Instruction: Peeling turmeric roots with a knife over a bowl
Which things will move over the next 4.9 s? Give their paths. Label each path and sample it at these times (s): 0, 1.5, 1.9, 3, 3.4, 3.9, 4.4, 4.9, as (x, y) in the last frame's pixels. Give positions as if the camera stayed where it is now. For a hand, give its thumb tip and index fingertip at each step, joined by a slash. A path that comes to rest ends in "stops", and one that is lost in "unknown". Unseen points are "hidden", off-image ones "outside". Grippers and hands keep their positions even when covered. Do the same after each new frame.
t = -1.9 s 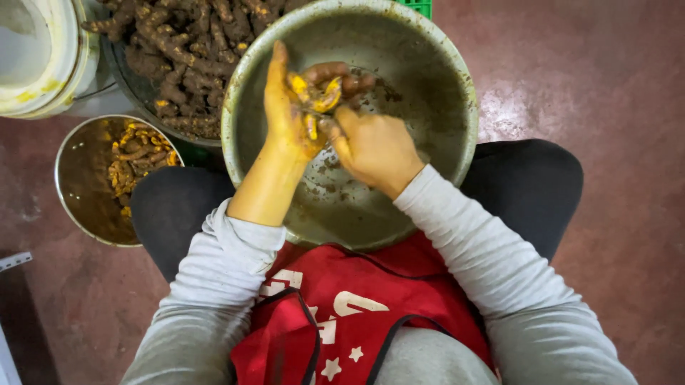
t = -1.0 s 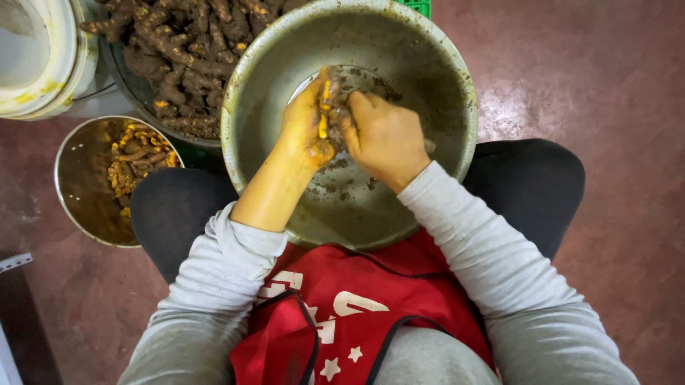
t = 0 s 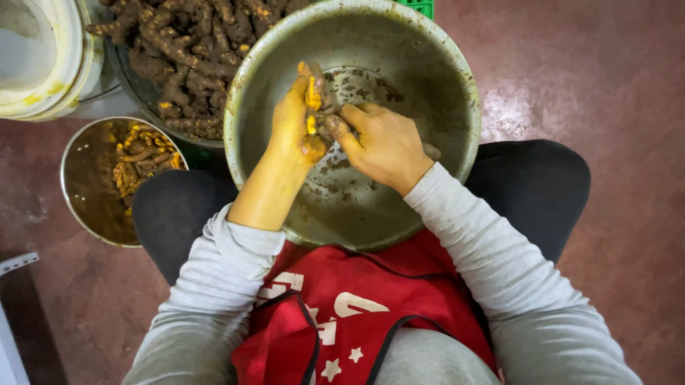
branched turmeric root: (318, 105) (325, 117) (331, 105) (351, 101) (331, 94) (340, 92) (344, 93) (337, 89)
small knife with wooden handle: (369, 126) hidden hidden (385, 113) (382, 103) (391, 118) (395, 96) (394, 92)
left hand: (304, 65)/(312, 73) (334, 83)/(333, 106) (330, 68)/(344, 80) (349, 102)/(357, 72) (326, 59)/(330, 80) (334, 66)/(333, 81) (336, 68)/(321, 87) (326, 64)/(339, 74)
right hand: (333, 124)/(345, 122) (343, 129)/(357, 130) (349, 124)/(354, 81) (383, 82)/(362, 99) (369, 107)/(379, 121) (351, 122)/(382, 113) (346, 120)/(385, 100) (382, 96)/(389, 88)

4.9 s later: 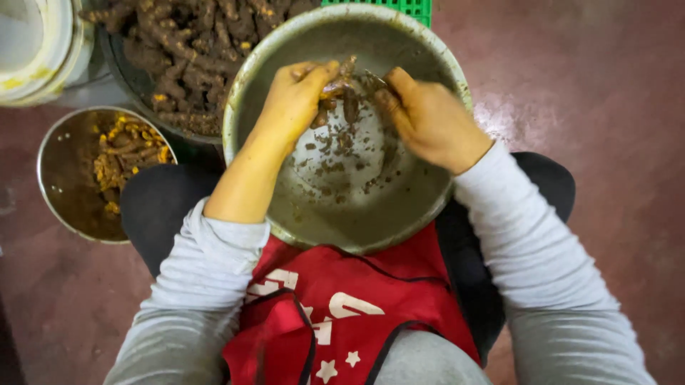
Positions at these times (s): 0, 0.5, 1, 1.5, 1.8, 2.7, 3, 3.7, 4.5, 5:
branched turmeric root: (342, 90) (344, 102) (341, 103) (339, 98) (335, 97) (335, 105) (337, 98) (327, 97) (334, 104) (341, 110)
small knife with wooden handle: (398, 96) (418, 115) (409, 122) (405, 126) (404, 122) (382, 106) (373, 106) (384, 117) (381, 130) (388, 135)
left hand: (334, 65)/(344, 76) (335, 79)/(343, 97) (328, 85)/(336, 102) (324, 79)/(319, 95) (327, 77)/(324, 94) (334, 69)/(347, 67) (332, 72)/(356, 44) (328, 42)/(334, 57) (354, 62)/(353, 65) (364, 69)/(357, 63)
right hand: (386, 99)/(393, 92) (349, 140)/(386, 113) (347, 142)/(383, 113) (345, 132)/(377, 123) (345, 131)/(380, 120) (345, 132)/(372, 113) (344, 124)/(364, 112) (356, 112)/(369, 103) (336, 141)/(351, 131) (344, 125)/(359, 115)

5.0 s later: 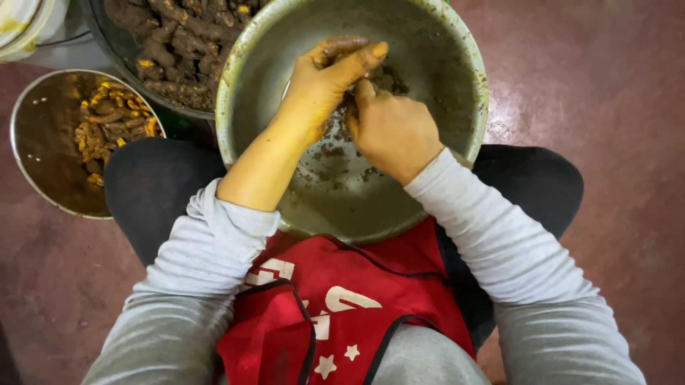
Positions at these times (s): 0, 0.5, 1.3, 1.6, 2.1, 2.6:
branched turmeric root: (349, 94) (347, 96) (336, 84) (336, 85) (330, 85) (330, 85)
small knife with wooden handle: (396, 124) (391, 117) (383, 107) (396, 128) hidden hidden
left hand: (378, 50)/(369, 42) (382, 61)/(377, 60) (348, 42)/(345, 19) (344, 41)/(349, 32) (334, 28)/(356, 25) (333, 30)/(354, 25)
right hand: (350, 110)/(367, 100) (350, 120)/(365, 113) (354, 93)/(370, 98) (341, 126)/(358, 121) (348, 117)/(363, 114) (344, 116)/(359, 116)

